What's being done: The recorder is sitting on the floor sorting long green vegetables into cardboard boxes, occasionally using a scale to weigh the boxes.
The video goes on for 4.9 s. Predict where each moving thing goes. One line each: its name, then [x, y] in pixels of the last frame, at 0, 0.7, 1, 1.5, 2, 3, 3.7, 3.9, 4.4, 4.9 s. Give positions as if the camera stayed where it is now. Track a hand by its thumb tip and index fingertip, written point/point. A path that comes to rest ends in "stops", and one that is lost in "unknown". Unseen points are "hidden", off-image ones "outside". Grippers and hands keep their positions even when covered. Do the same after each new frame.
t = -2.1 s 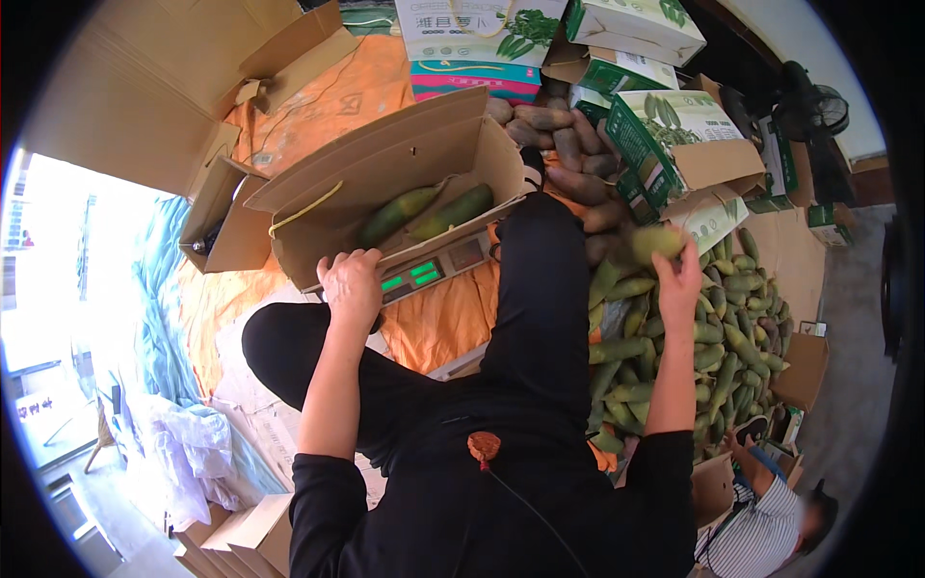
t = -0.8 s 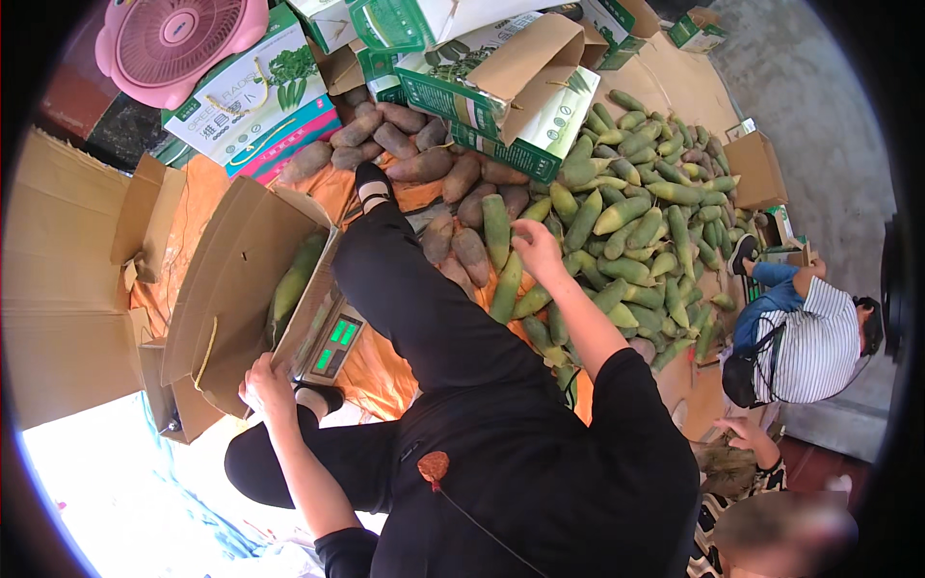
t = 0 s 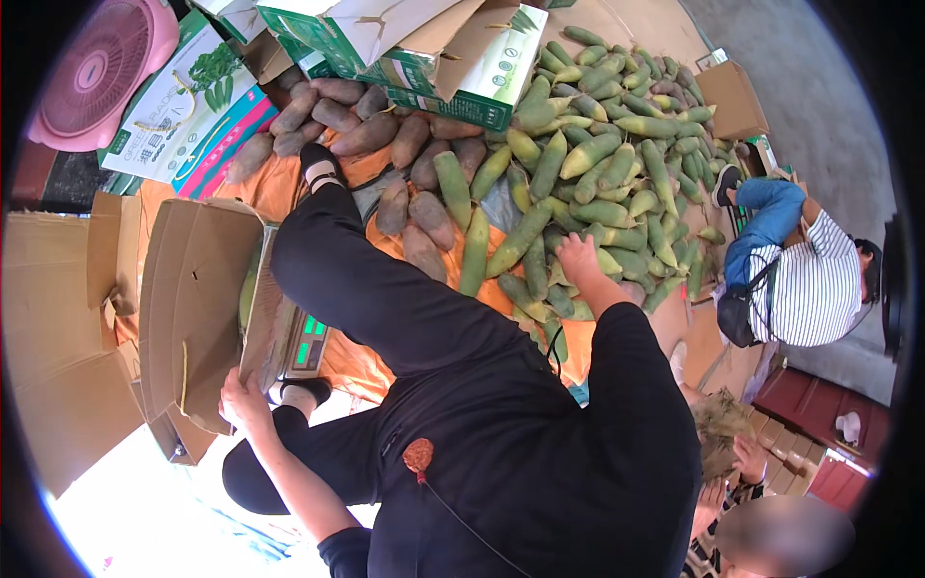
long green radish: hidden hidden [506, 139] [196, 277] [245, 277] stops
long green radish: [517, 241] [517, 241] [517, 241] [517, 241] [517, 241] [514, 253] [464, 153] [344, 123] [185, 316] [243, 332]
right hand: [568, 260]/[564, 252] [582, 240]/[573, 223] [500, 170]/[501, 128] [190, 297]/[164, 288] [494, 179]/[495, 167] [532, 217]/[547, 217] [463, 171]/[474, 127] [371, 127]/[388, 49] [182, 312]/[181, 260] [298, 189]/[291, 165]

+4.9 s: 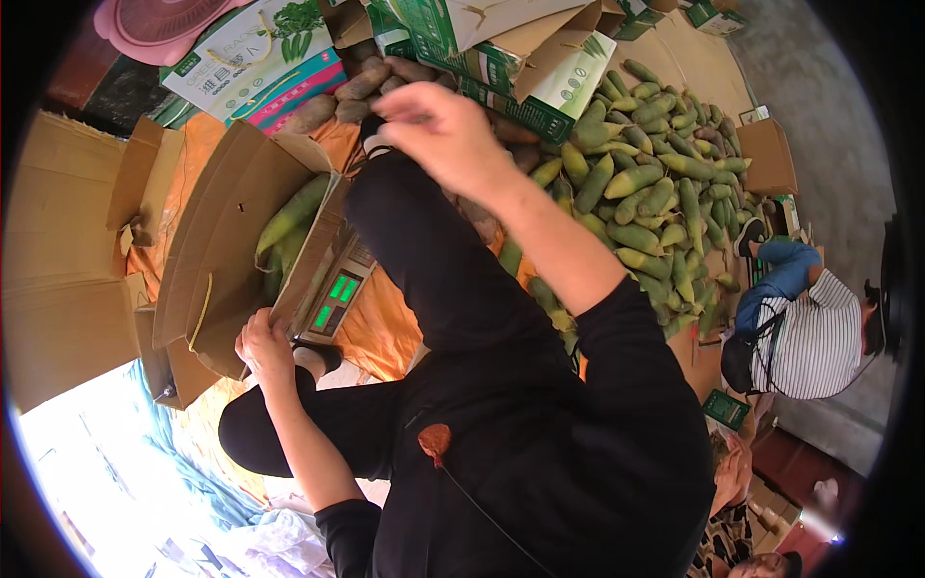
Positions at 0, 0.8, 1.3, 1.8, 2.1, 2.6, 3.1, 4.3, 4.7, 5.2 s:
long green radish: hidden [566, 262] [553, 251] [372, 148] [280, 186] [286, 200] stops
long green radish: [505, 186] [505, 186] [505, 186] [505, 186] [505, 186] [505, 186] [505, 186] [508, 188] [498, 143] [197, 280]
right hand: [386, 140]/[382, 117] [554, 293]/[578, 283] [561, 268]/[558, 269] [440, 151]/[408, 120] [299, 133]/[301, 112] [502, 240]/[503, 238] [516, 254]/[516, 257] [497, 199]/[516, 178] [482, 158]/[495, 122] [217, 284]/[171, 248]

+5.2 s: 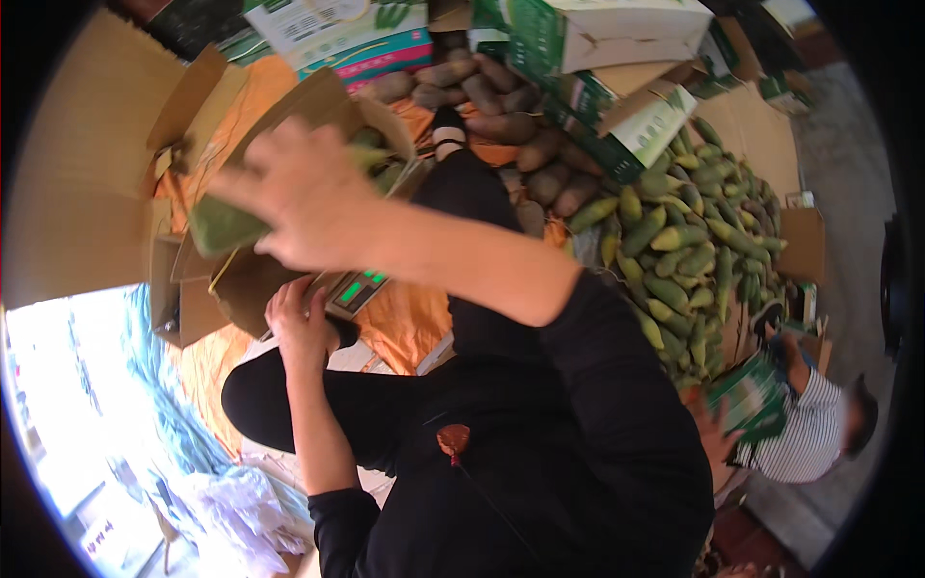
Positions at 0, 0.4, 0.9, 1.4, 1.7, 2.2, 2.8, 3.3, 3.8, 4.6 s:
green and white cardboard radish box: [296, 195] [278, 199] [301, 198] [300, 199] [306, 195] [306, 200] [306, 201] [306, 201] [299, 200] [191, 373]
long green radish: [243, 220] [300, 230] stops
left hand: [321, 289]/[312, 280] [320, 290]/[314, 281] [311, 279]/[306, 274] [307, 282]/[304, 277] [307, 281]/[303, 279] [309, 281]/[305, 280] [281, 281]/[275, 273] [235, 305]/[237, 321] [243, 297]/[241, 310] [221, 462]/[219, 454]
right hand: [273, 233]/[234, 179] [307, 225]/[291, 185] [572, 241]/[577, 235] [556, 278]/[563, 277] [552, 273]/[563, 270] [553, 274]/[562, 271] [566, 237]/[574, 230] [418, 119]/[448, 111] [403, 129]/[421, 122] [219, 280]/[231, 261]

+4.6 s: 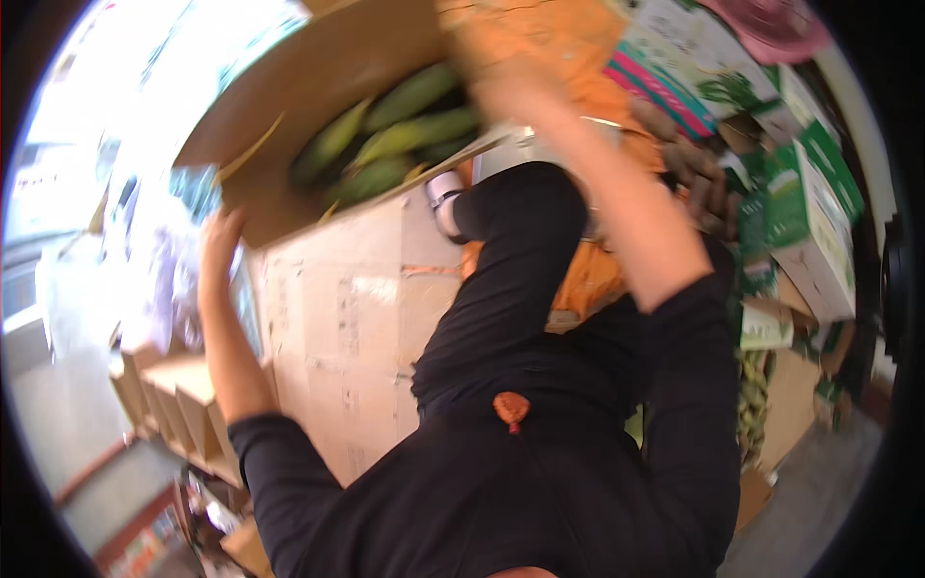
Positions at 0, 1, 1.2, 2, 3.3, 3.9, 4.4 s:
green and white cardboard radish box: [354, 123] [772, 408] stops
green and white cardboard radish box: [809, 224] [809, 224] [809, 224] [813, 223] [816, 193] [661, 129] [580, 156]
left hand: [246, 220]/[251, 212] [242, 251]/[241, 246] [234, 217]/[234, 210] [792, 176]/[765, 159] [704, 110]/[709, 87] [508, 59]/[525, 70] [468, 119]/[469, 128]
right hand: [480, 95]/[496, 95] [543, 105]/[547, 104] [761, 182]/[762, 178] [830, 314]/[831, 325] [825, 323]/[823, 309] [754, 216]/[755, 192] [676, 192]/[671, 179]

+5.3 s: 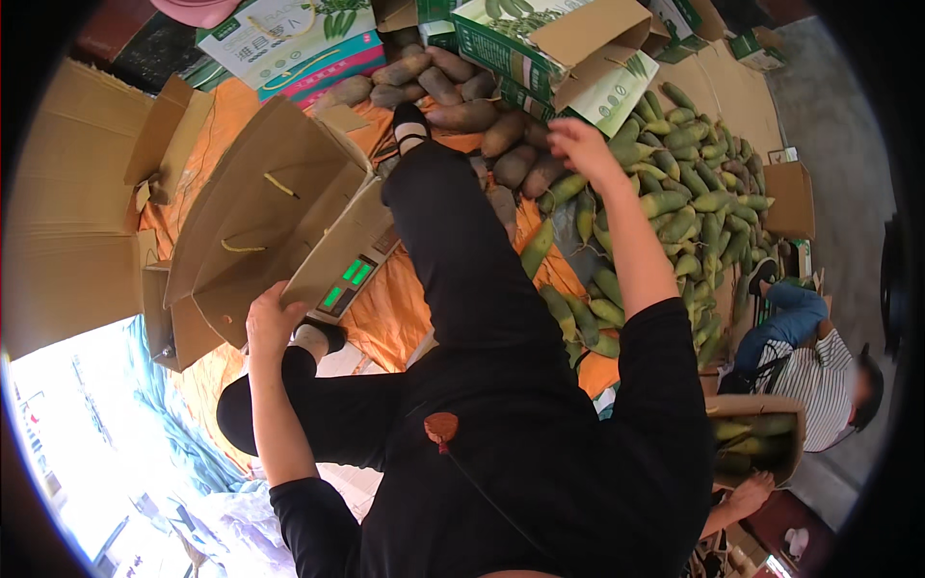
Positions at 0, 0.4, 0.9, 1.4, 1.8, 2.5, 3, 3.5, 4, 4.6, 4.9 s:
green and white cardboard radish box: [752, 438] [752, 438] [752, 438] [752, 438] [752, 438] [752, 438] [752, 438] [667, 217] [680, 199] [716, 1] outside
long green radish: [536, 249] [536, 249] [531, 255] [532, 220] [493, 99] [297, 241] [336, 215] stops
right hand: [551, 139]/[545, 128] [539, 251]/[542, 251] [520, 258]/[543, 255] [521, 247]/[541, 229] [501, 130]/[515, 81] [317, 226]/[303, 223] [379, 152]/[370, 125] [603, 303]/[622, 294] [698, 228]/[703, 225] [782, 87]/[778, 77] outside

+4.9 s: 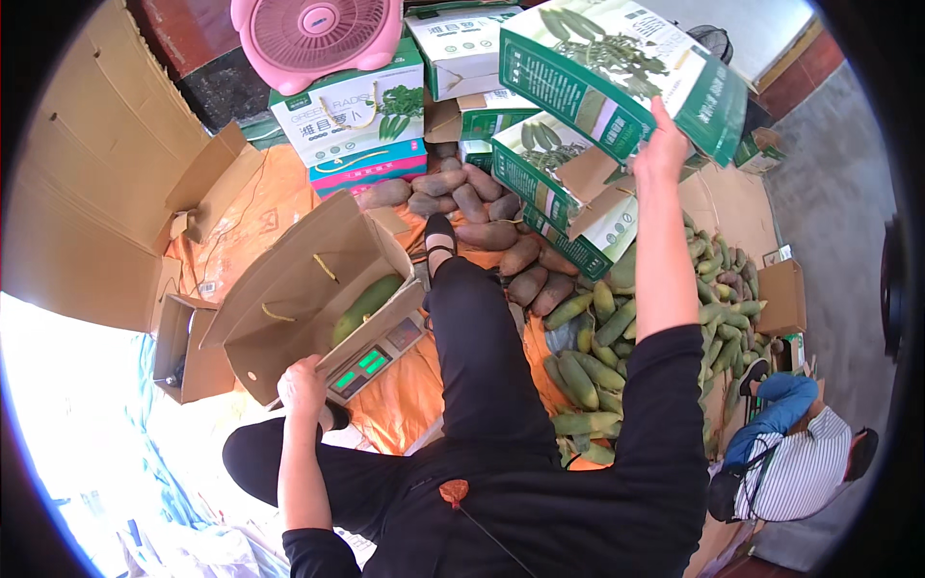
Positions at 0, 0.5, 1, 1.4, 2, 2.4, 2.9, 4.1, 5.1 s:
green and white cardboard radish box: [619, 79] [588, 114] [565, 119] stops
long green radish: [577, 379] [577, 379] [577, 379] [570, 367] [572, 356] [508, 219] [285, 326] [315, 333] [315, 333]
right hand: [657, 99]/[667, 92] [596, 119]/[598, 122] [606, 280]/[609, 273] [567, 378]/[579, 356] [572, 372]/[583, 348] [532, 231]/[550, 180] [298, 334]/[269, 316] [553, 345]/[557, 335] [551, 349]/[553, 338]

